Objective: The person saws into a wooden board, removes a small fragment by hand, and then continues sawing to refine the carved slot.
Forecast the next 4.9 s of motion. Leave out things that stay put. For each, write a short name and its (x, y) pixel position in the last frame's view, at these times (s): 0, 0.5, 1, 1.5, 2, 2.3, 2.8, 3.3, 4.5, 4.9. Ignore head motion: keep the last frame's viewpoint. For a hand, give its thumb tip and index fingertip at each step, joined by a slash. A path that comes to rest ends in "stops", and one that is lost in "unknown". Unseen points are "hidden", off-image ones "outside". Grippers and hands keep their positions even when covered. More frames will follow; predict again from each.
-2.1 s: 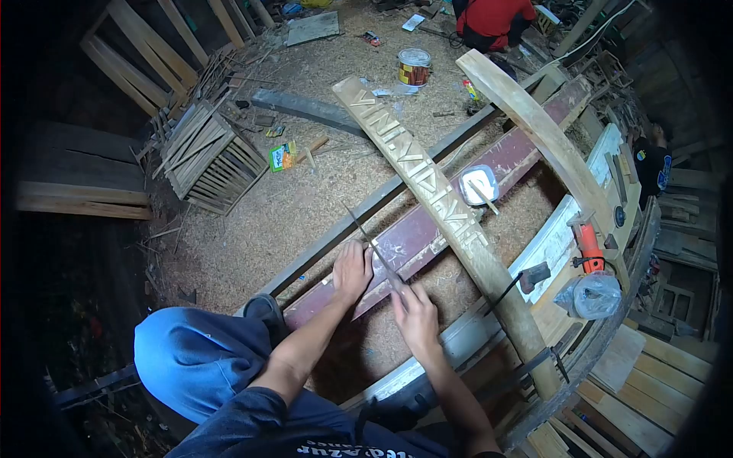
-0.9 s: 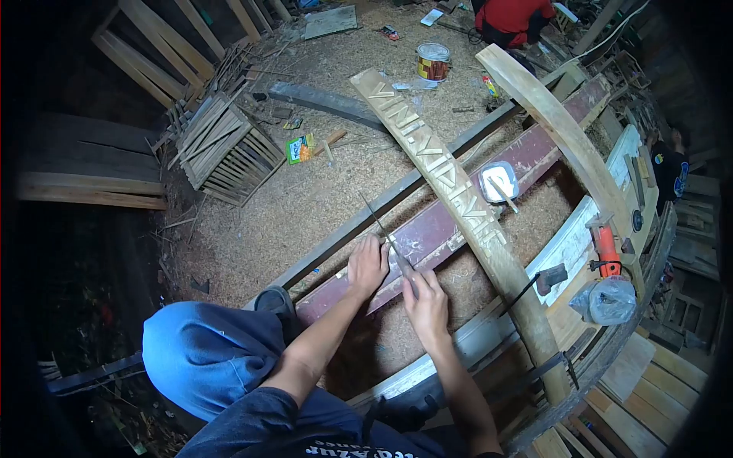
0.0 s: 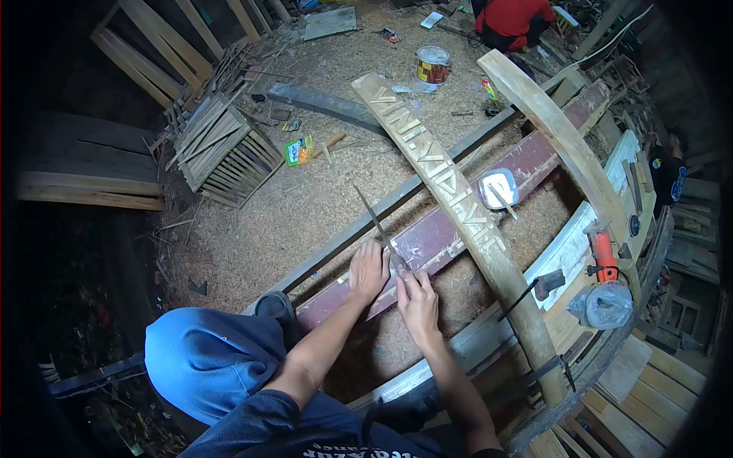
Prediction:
hand saw with dark handle: (387, 242) (403, 267) (393, 252) (403, 267) (406, 273) (409, 277) (405, 269) (421, 286) (398, 263) (392, 249)
right hand: (403, 277)/(403, 265) (418, 306)/(419, 294) (410, 287)/(409, 274) (414, 301)/(415, 288) (421, 307)/(422, 296) (421, 312)/(423, 300) (419, 303)/(422, 291) (432, 316)/(436, 301) (410, 296)/(411, 284) (403, 276)/(402, 262)

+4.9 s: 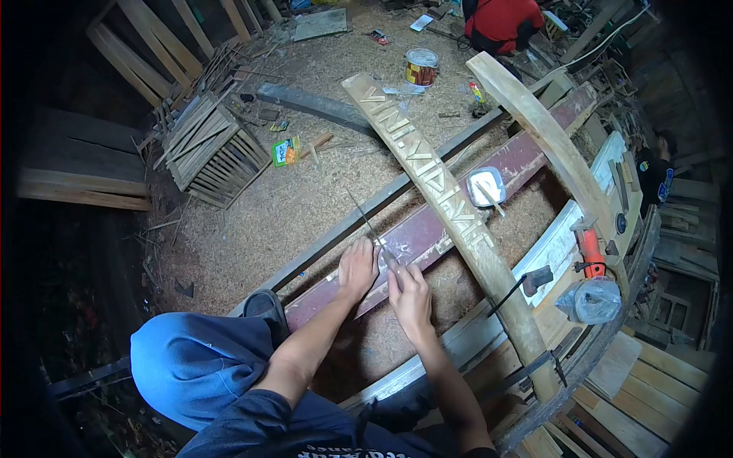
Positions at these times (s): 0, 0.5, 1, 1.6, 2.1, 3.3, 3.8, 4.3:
hand saw with dark handle: (381, 245) (392, 264) (381, 244) (388, 255) (393, 264) (388, 256) (403, 271) (407, 253)
right hand: (392, 272)/(392, 258) (407, 298)/(408, 285) (395, 274)/(395, 264) (397, 279)/(398, 268) (403, 294)/(403, 280) (402, 287)/(405, 278) (419, 307)/(421, 297) (418, 286)/(422, 274)

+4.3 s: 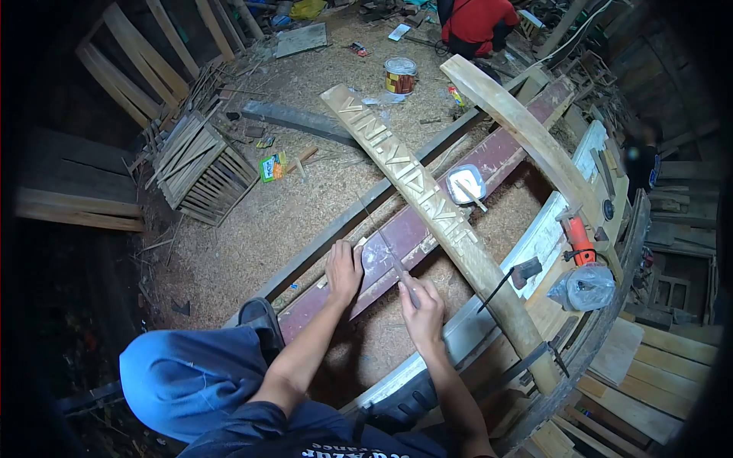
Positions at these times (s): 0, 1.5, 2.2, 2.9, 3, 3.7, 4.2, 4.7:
hand saw with dark handle: (391, 253) (355, 240) (318, 262) (318, 262) (318, 262) (367, 239) (367, 251) (366, 263)
thin pale wooden strip: (359, 245) (363, 208) (356, 239) (357, 208) (355, 201) (350, 253) (355, 257) (354, 257)
left hand: (359, 245)/(352, 245) (365, 210)/(368, 205) (343, 258)/(341, 231) (349, 217)/(346, 199) (348, 207)/(345, 196) (351, 253)/(348, 248) (360, 255)/(358, 248) (359, 258)/(357, 253)
right hand: (403, 284)/(406, 271) (378, 245)/(386, 230) (376, 234)/(381, 219) (396, 225)/(382, 193) (388, 223)/(380, 199) (381, 285)/(389, 259) (392, 295)/(395, 272) (386, 308)/(390, 285)

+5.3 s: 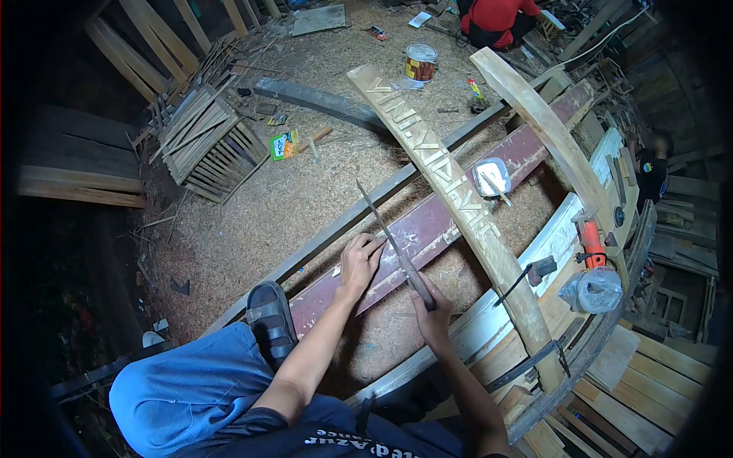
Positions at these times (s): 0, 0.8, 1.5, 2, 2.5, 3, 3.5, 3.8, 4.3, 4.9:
right hand: (415, 289)/(421, 271) (408, 294)/(415, 273) (396, 285)/(407, 265) (393, 283)/(403, 263) (397, 288)/(406, 269) stops

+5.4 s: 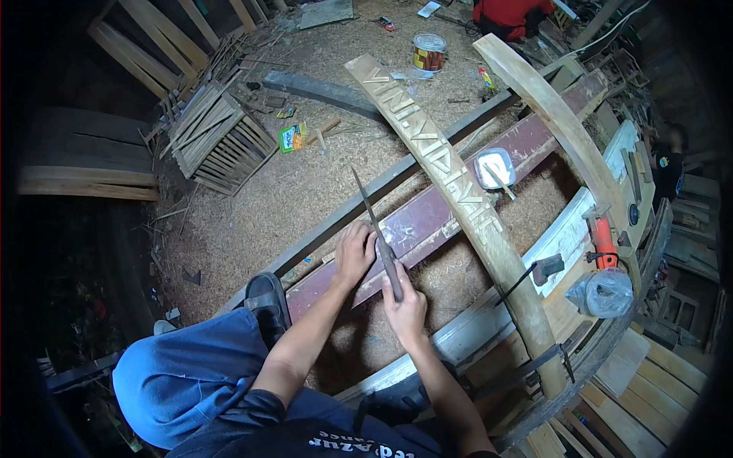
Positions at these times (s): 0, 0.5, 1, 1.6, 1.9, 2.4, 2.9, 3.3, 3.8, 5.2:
hand saw with dark handle: (380, 237) (381, 236) (383, 245) (383, 242) (384, 242) (387, 251) (384, 245) (384, 247) (391, 261) (386, 248)
right hand: (386, 278)/(397, 258) (388, 277)/(398, 260) (390, 283)/(401, 264) (388, 282)/(400, 262) (390, 284)/(400, 263) (391, 283)/(401, 263) (390, 285)/(401, 267) (389, 287)/(401, 265) (398, 299)/(408, 278) (396, 290)/(407, 270)

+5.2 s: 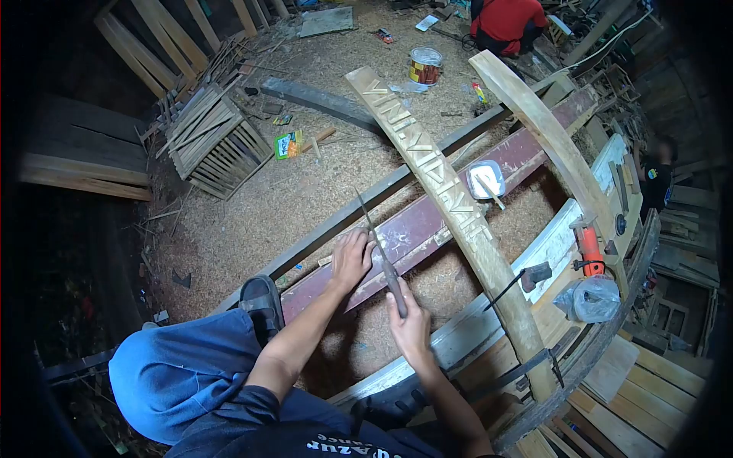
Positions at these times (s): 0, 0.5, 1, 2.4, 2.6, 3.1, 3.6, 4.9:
hand saw with dark handle: (381, 253) (391, 242) (374, 225) (377, 277) stops
thin pale wooden strip: (365, 242) (368, 238) (348, 219) (411, 138) (422, 132) (341, 255) (312, 215) (346, 220)
left hand: (371, 241)/(366, 238) (372, 238)/(368, 230) (349, 220)/(347, 214) (498, 207)/(521, 168) (543, 263)/(606, 247) (432, 310)/(467, 313) (399, 260)/(412, 229) (403, 247)/(465, 203)
right hand: (390, 293)/(401, 274) (397, 282)/(410, 263) (385, 269)/(388, 248) (554, 182)/(529, 205) (619, 252)/(565, 273) (528, 286)/(467, 315) (493, 208)/(440, 247) (514, 220)/(454, 231)

